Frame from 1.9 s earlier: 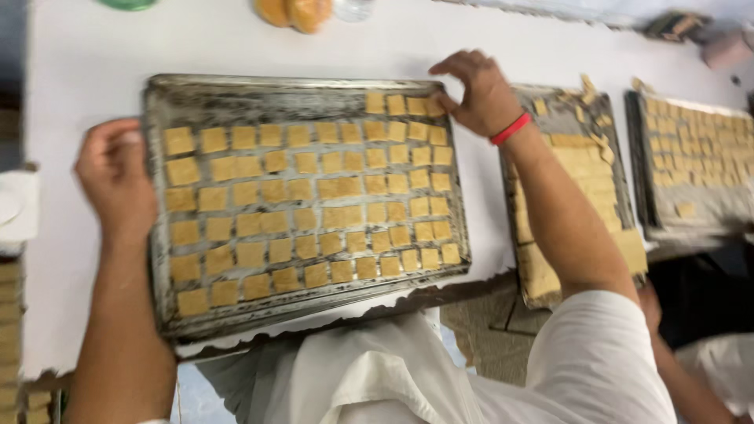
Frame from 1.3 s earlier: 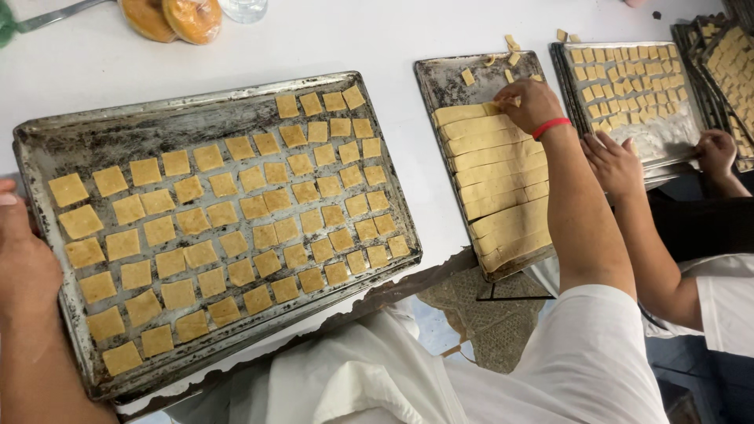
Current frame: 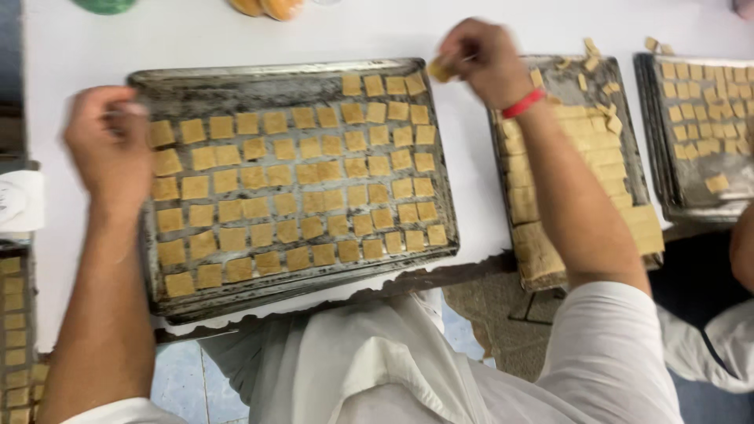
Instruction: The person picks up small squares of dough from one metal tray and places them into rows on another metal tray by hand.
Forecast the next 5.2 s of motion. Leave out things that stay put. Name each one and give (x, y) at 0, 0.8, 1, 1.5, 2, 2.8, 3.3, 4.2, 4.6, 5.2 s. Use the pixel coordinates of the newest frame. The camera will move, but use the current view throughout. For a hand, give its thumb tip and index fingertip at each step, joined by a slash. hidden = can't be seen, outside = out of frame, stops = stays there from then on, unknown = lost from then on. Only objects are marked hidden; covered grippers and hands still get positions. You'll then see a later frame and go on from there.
short two-square dough piece: (442, 68) (303, 88) (309, 88) (314, 85) stops
small dough square: hidden hidden hidden hidden hidden (529, 70) (283, 93) (269, 88) stops
left hand: (129, 118)/(132, 109) (291, 106)/(282, 87) (283, 94)/(283, 64) (93, 135)/(98, 132) (102, 141)/(108, 136) (100, 130)/(105, 126) (97, 127)/(90, 119) (81, 126)/(93, 121) (31, 156)/(43, 151) (57, 142)/(66, 129)
right hand: (446, 60)/(445, 54) (312, 84)/(309, 77) (332, 78)/(330, 63) (553, 78)/(557, 81) (543, 90)/(546, 89) (535, 56)/(541, 57) (283, 85)/(277, 84) (450, 73)/(442, 67) (436, 97)/(429, 93) (444, 85)/(437, 84)

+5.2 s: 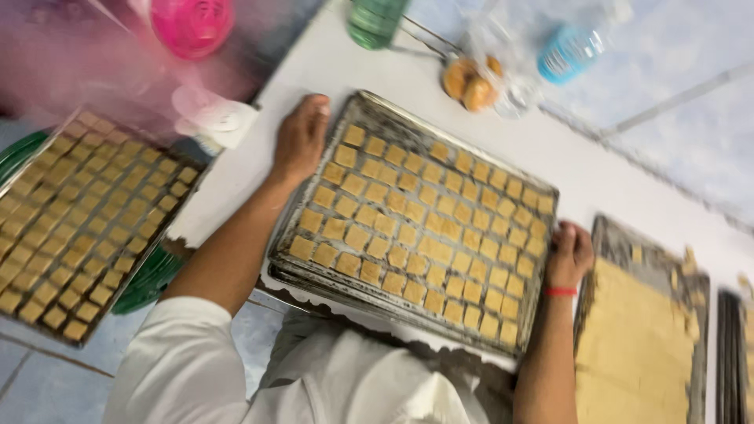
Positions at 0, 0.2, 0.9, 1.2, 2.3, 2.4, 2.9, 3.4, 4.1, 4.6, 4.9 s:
four-square dough strip: hidden hidden (612, 280) (614, 280) (585, 206) (519, 176) (413, 117) (408, 122) (409, 124) (418, 134) (418, 134)
left hand: (325, 106)/(327, 102) (330, 98)/(335, 92) (341, 122)/(344, 120) (342, 124)/(345, 122) (351, 109)/(354, 104) (359, 107)/(361, 96) (397, 107)/(401, 94) (403, 123)/(408, 100) (397, 108)/(397, 89) (347, 99)/(349, 92) (343, 106)/(350, 101)
right hand: (571, 227)/(564, 222) (571, 222)/(568, 218) (632, 278)/(626, 265) (636, 284)/(628, 275) (606, 209)/(608, 207) (544, 176)/(547, 172) (441, 122)/(441, 113) (439, 137)/(445, 123) (436, 135)/(441, 120) (614, 228)/(617, 217) (629, 285)/(623, 280)

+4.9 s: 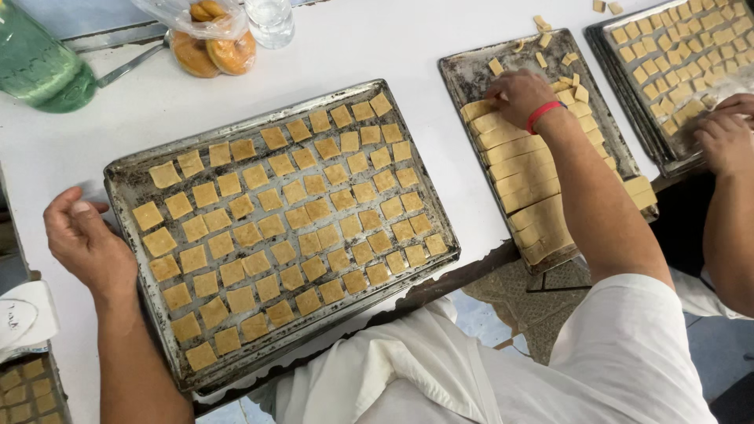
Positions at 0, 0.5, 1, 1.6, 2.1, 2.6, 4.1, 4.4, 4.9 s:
metal baking tray with rows of dough squares: (285, 236) (285, 236) (285, 236) (285, 236) (285, 236) (250, 203) outside outside outside
small dough square: hidden (510, 92) (325, 103) (56, 223) outside stops
left hand: (81, 213)/(84, 198) (85, 218)/(86, 201) (72, 197)/(64, 185) (60, 212)/(48, 201) (67, 209)/(62, 200) (92, 305)/(95, 293) outside outside outside
right hand: (495, 102)/(488, 100) (515, 94)/(509, 90) (387, 74)/(386, 68) (106, 200)/(99, 187) (372, 176)/(369, 168) (413, 185)/(413, 179) (269, 415)/(219, 392) outside outside/(118, 423)

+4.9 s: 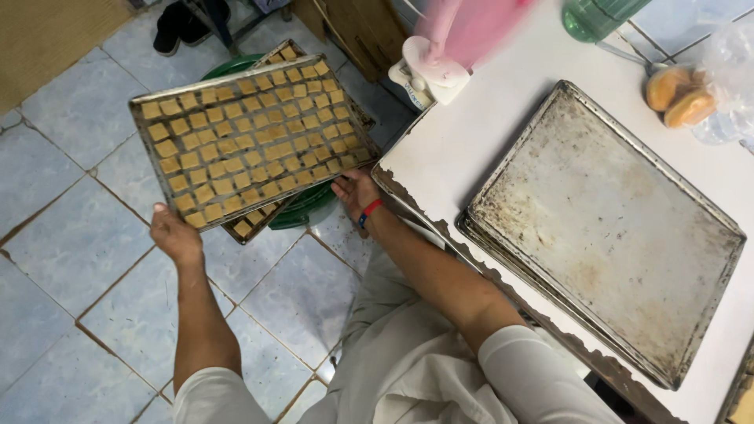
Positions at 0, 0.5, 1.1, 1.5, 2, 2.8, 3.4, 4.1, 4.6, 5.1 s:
metal baking tray with rows of dough squares: (253, 141) (276, 126) (319, 87) stops
empty worn metal baking tray stack: (607, 230) (607, 230) (607, 230) (588, 211) (619, 191) (612, 207) stops
left hand: (154, 200)/(177, 215) (175, 197)/(189, 208) (490, 216)/(491, 195) (528, 201)/(517, 168) (518, 191)/(508, 160) (494, 273)/(484, 274) (505, 307)/(495, 309) (570, 320)/(559, 319) (598, 325)/(587, 321) (610, 326)/(600, 321)
right hand: (346, 164)/(343, 161) (309, 244)/(297, 230) (620, 310)/(627, 286) (707, 342)/(730, 329) (729, 367)/(747, 361) (741, 399)/outside (731, 408)/outside (746, 422)/outside (727, 418)/outside (699, 404)/(724, 411)

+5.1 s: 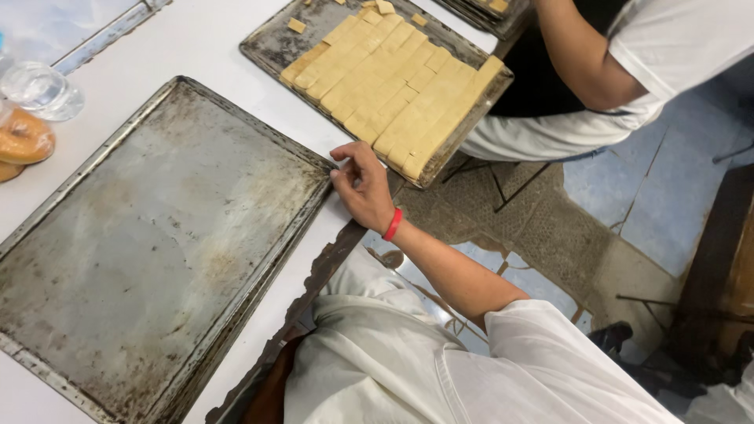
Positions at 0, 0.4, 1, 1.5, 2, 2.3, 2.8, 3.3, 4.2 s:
empty worn metal baking tray stack: (147, 247) (147, 247) (147, 247) (147, 247) (147, 247) (165, 244) (178, 267) (139, 270) (139, 270)
short two-square dough piece: hidden hidden (292, 75) (292, 75) (292, 75) (292, 75) (292, 75) (292, 75) (278, 50)
left hand: (290, 221)/(293, 215) (236, 223)/(240, 216) (216, 279)/(218, 271) (263, 329)/(261, 319) outside outside outside outside outside/(10, 400)
right hand: (338, 174)/(338, 158) (375, 181)/(373, 169) (378, 176)/(381, 157) (346, 172)/(347, 153) (337, 176)/(339, 156) (305, 198)/(305, 156) (318, 243)/(325, 186) (294, 42)/(279, 28) (289, 56)/(289, 54)

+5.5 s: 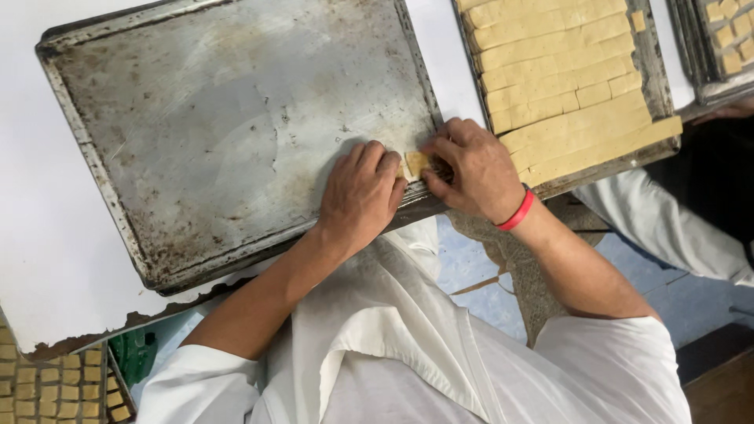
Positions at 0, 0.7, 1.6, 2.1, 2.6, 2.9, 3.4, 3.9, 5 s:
short two-square dough piece: (416, 164) (393, 183) stops
folded dough strip: hidden outside outside (322, 149) (311, 159) (330, 162) (347, 199) (322, 202) (352, 207)
left hand: (405, 183)/(396, 160) (288, 200)/(284, 180) (290, 204)/(287, 184) (314, 164)/(315, 153) (302, 166)/(305, 163) (314, 166)/(312, 163) (345, 217)/(327, 192) (330, 218)/(310, 179) (231, 210)/(221, 193)
right hand: (425, 174)/(426, 148) outside outside (336, 142)/(325, 135) (324, 162)/(321, 155) (352, 159)/(350, 154) (367, 205)/(364, 175) (368, 206)/(361, 177) (483, 16)/outside

